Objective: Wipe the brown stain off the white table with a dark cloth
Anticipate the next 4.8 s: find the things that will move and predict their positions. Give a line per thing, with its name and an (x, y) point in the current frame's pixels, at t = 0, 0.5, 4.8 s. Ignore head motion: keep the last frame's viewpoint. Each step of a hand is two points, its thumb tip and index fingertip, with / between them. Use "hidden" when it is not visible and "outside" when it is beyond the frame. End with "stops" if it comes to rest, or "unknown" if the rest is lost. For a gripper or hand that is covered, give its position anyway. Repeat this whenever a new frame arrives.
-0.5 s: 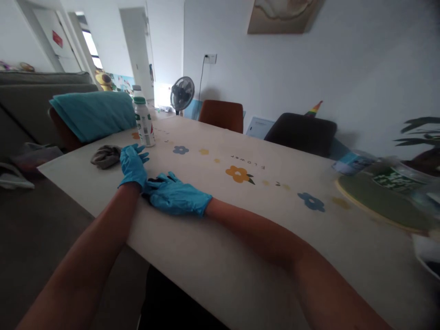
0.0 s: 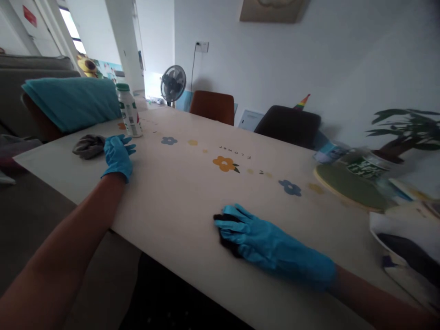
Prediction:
black cloth: (228, 234) (194, 203) (251, 161)
left hand: (117, 141)/(123, 137) (115, 138)/(122, 133) (185, 153)/(186, 140)
right hand: (230, 250)/(211, 240) (190, 211)/(181, 209) (241, 143)/(246, 147)

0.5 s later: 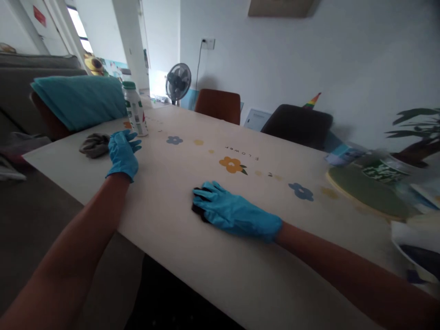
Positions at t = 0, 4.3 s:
black cloth: (200, 205) (259, 163)
left hand: (121, 137)/(128, 132) (191, 153)/(192, 140)
right hand: (196, 214)/(186, 212) (250, 144)/(254, 148)

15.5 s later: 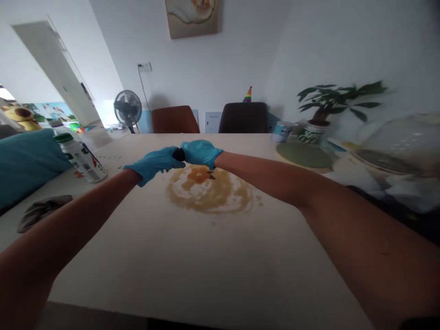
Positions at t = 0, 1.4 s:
black cloth: (179, 154) (223, 168)
left hand: (185, 162)/(183, 160) (224, 161)/(216, 165)
right hand: (181, 158)/(182, 157) (211, 169)/(214, 178)

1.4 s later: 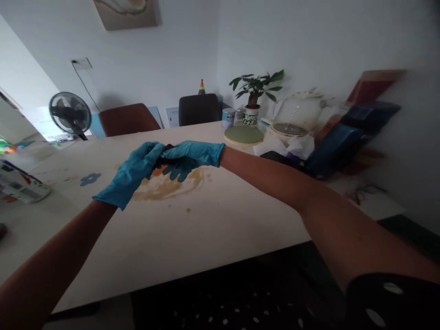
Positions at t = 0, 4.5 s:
black cloth: (166, 154) (246, 215)
left hand: (163, 147)/(161, 153) (265, 247)/(274, 208)

